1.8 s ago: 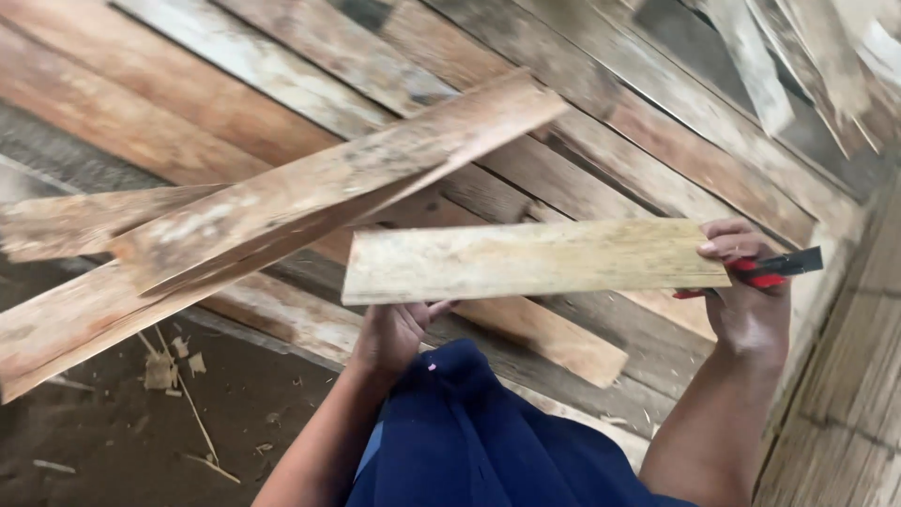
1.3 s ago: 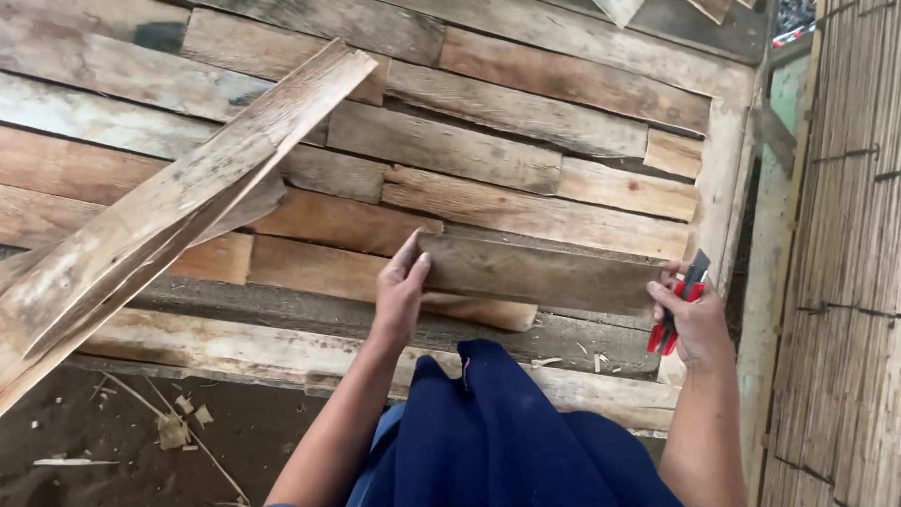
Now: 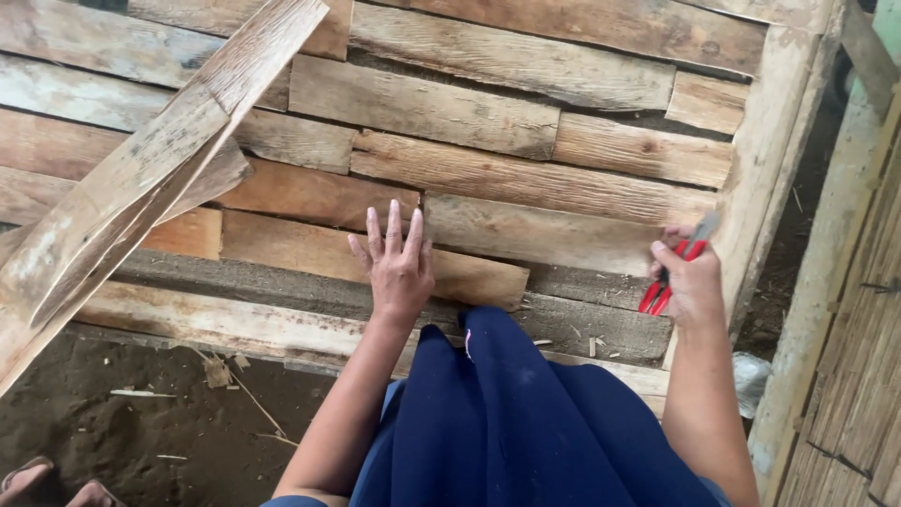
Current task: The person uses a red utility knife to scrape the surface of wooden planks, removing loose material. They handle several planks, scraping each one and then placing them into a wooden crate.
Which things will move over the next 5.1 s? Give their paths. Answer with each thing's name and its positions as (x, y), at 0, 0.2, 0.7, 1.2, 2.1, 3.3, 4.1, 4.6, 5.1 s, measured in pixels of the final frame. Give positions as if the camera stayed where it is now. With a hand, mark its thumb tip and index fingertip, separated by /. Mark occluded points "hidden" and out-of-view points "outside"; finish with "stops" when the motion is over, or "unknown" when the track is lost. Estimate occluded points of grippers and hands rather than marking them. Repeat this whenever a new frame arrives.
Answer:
red utility knife: (679, 265) (769, 266) (776, 365) (693, 365) (637, 293) (630, 340) (629, 353) (638, 410) (632, 392)
short pale wooden plank: (546, 235) (615, 232) (631, 249) (604, 325) (608, 321) (602, 329) (598, 331) (601, 340) (603, 342)
left hand: (428, 243)/(420, 213) (508, 236)/(512, 192) (609, 296)/(601, 287) (591, 363)/(575, 366) (595, 345)/(609, 298) (591, 357)/(609, 294) (600, 373)/(622, 306) stops
right hand: (653, 246)/(667, 232) (738, 244)/(757, 232) (783, 342)/(793, 332) (686, 355)/(686, 343) (629, 296)/(639, 292) (629, 355)/(633, 351) (627, 376)/(627, 368) (647, 440)/(638, 432) (623, 399)/(634, 394)

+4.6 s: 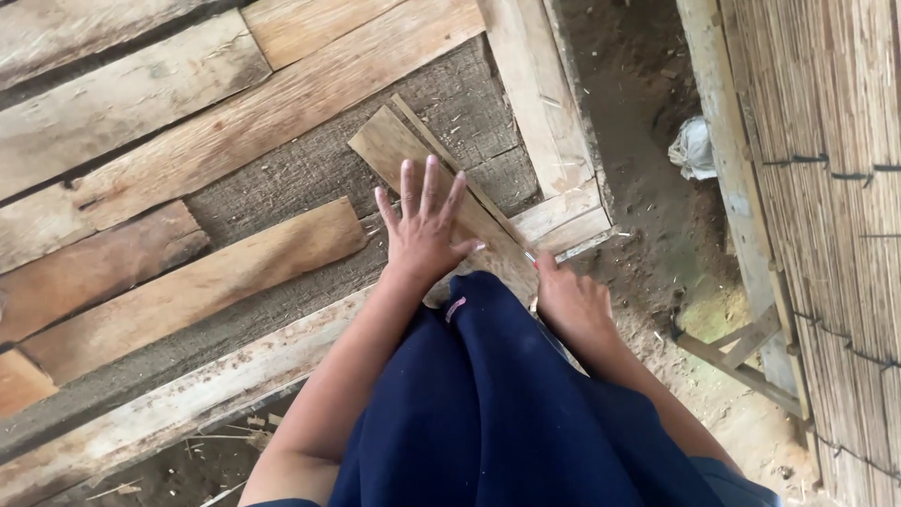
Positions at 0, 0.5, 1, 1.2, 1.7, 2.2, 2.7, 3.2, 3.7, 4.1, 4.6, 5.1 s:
red utility knife: (534, 259) (531, 243) (565, 227) (480, 240) (410, 172) (363, 164) (460, 106) (458, 118) (496, 31) (506, 7) (514, 12) (498, 7)
short pale wooden plank: (462, 218) (464, 219) (460, 217) (447, 196) (369, 164) (327, 161) (355, 156) (328, 165) stops
thin wood sliver: (458, 172) (458, 172) (602, 189) (594, 165) stops
left hand: (478, 248)/(462, 175) (482, 247)/(457, 174) (475, 244)/(449, 174) (434, 223)/(426, 170) (225, 259)/(174, 233) (221, 228)/(166, 219) (222, 228)/(168, 219) (225, 231)/(172, 222) (219, 198)/(147, 174) (211, 184)/(149, 163) (219, 185)/(149, 159) (213, 179)/(147, 159)
right hand: (552, 282)/(547, 279) (525, 255)/(536, 243) (548, 253)/(565, 226) (471, 266)/(493, 217) (421, 187)/(386, 127) (381, 177)/(333, 124) (451, 126)/(459, 87) (442, 143)/(457, 106) (477, 36)/(494, 16) (477, 20)/(498, 25) (485, 23)/(504, 28) (473, 20)/(482, 22)

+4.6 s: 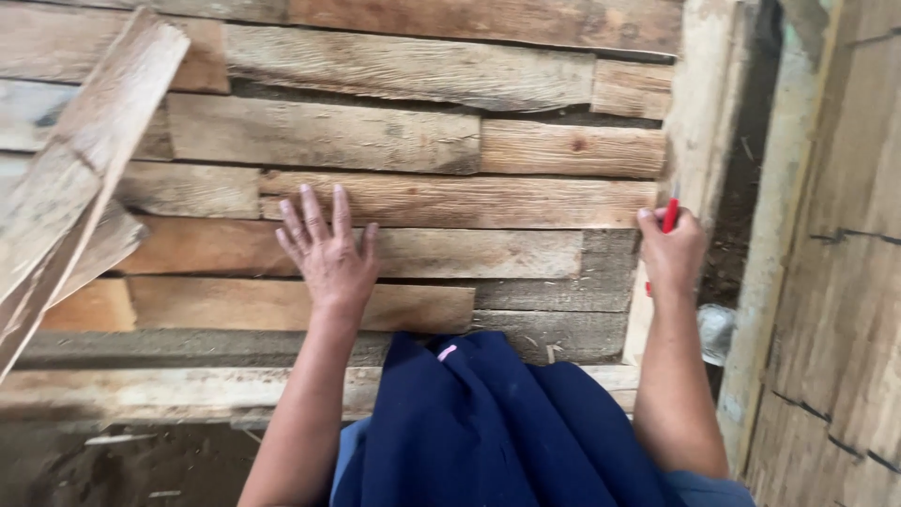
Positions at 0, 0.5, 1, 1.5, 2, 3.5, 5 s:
red utility knife: (670, 217) (663, 221) (612, 260) (599, 266) (593, 274) (373, 347) outside
bunch of long brown wooden planks: (63, 211) (63, 211) (63, 211) (63, 211) (63, 211) (63, 211) outside
left hand: (376, 229)/(340, 188) (375, 224)/(338, 187) (397, 258)/(358, 214) (399, 261)/(338, 226) (400, 261)/(339, 227) (270, 351)/(218, 331) (26, 346)/(73, 326)
right hand: (644, 211)/(654, 220) (645, 214)/(650, 218) (583, 262)/(597, 263) (570, 270)/(590, 267) (569, 273)/(586, 267) (414, 301)/(419, 287) (4, 303)/outside

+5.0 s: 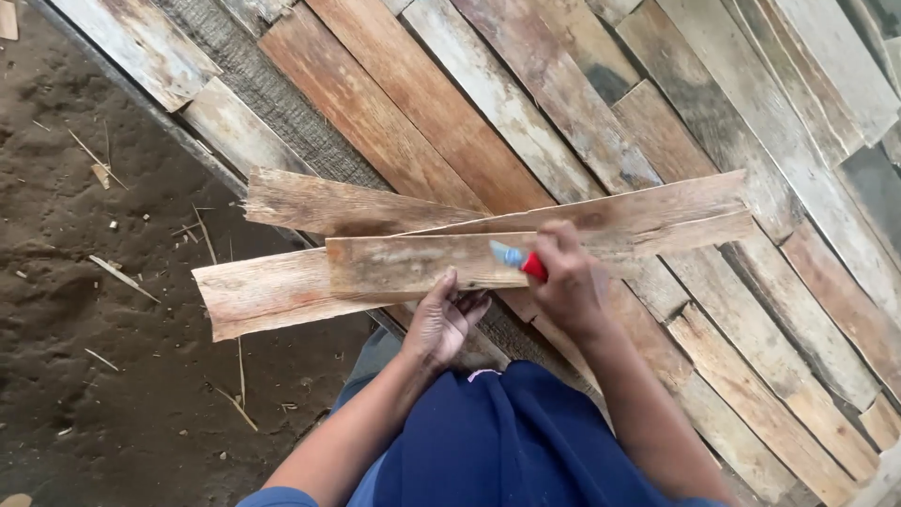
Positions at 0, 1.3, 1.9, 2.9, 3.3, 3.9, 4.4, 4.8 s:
red utility knife: (531, 263) (561, 337) (567, 393) (491, 210) (487, 236) outside stops
bunch of long brown wooden planks: (450, 262) (402, 333) (442, 468) outside outside outside outside outside
left hand: (455, 274)/(467, 275) (438, 384)/(460, 369) (413, 485)/(424, 469) outside outside outside outside outside
right hand: (530, 262)/(527, 245) (552, 421)/(558, 351) outside (340, 163)/(339, 149) (276, 117)/(292, 123) outside outside outside

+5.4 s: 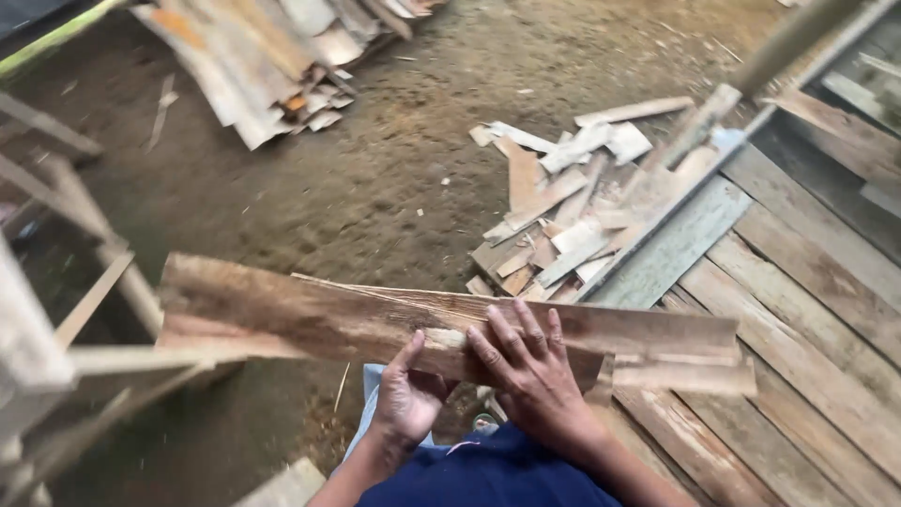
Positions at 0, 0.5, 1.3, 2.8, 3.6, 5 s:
bunch of long brown wooden planks: (443, 327) (556, 189) (791, 257) outside stops
left hand: (423, 335)/(435, 318) (527, 167)/(539, 174) (784, 196)/(784, 217) outside outside outside
right hand: (494, 385)/(469, 331) (570, 228)/(583, 191) (816, 236)/(816, 246) outside outside outside

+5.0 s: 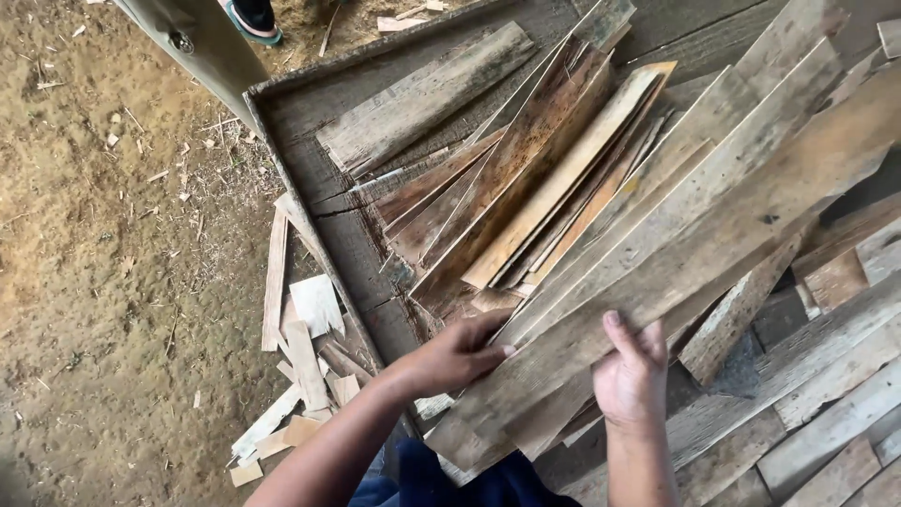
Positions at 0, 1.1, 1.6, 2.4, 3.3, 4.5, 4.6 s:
long tan plank with a dark knot: (683, 275) (755, 261) (688, 421) (667, 442) (659, 456) stops
long weathered grey planks: (676, 197) (709, 221) (755, 203) (755, 187) (771, 198) stops
pale yellow wooden plank: (563, 176) (676, 177) (775, 279) (762, 277) (776, 293) stops
grey-green wooden plank: (514, 127) (514, 127) (514, 127) (509, 102) (510, 131) (439, 142) (439, 142)
stack of reddish-brown wooden slats: (514, 176) (514, 176) (514, 176) (525, 178) (537, 173) (543, 163) (541, 178)
left hand: (511, 352)/(525, 313) (537, 344)/(561, 309) (456, 254)/(427, 195) (434, 195)/(442, 169) (476, 203)/(440, 176) (459, 219)/(487, 193) (524, 250)/(520, 263)
right hand: (612, 322)/(622, 312) (665, 328)/(743, 286) (723, 341)/(763, 311) (713, 341)/(755, 313) (724, 351)/(785, 354) (727, 352)/(785, 351) (727, 349)/(784, 341)

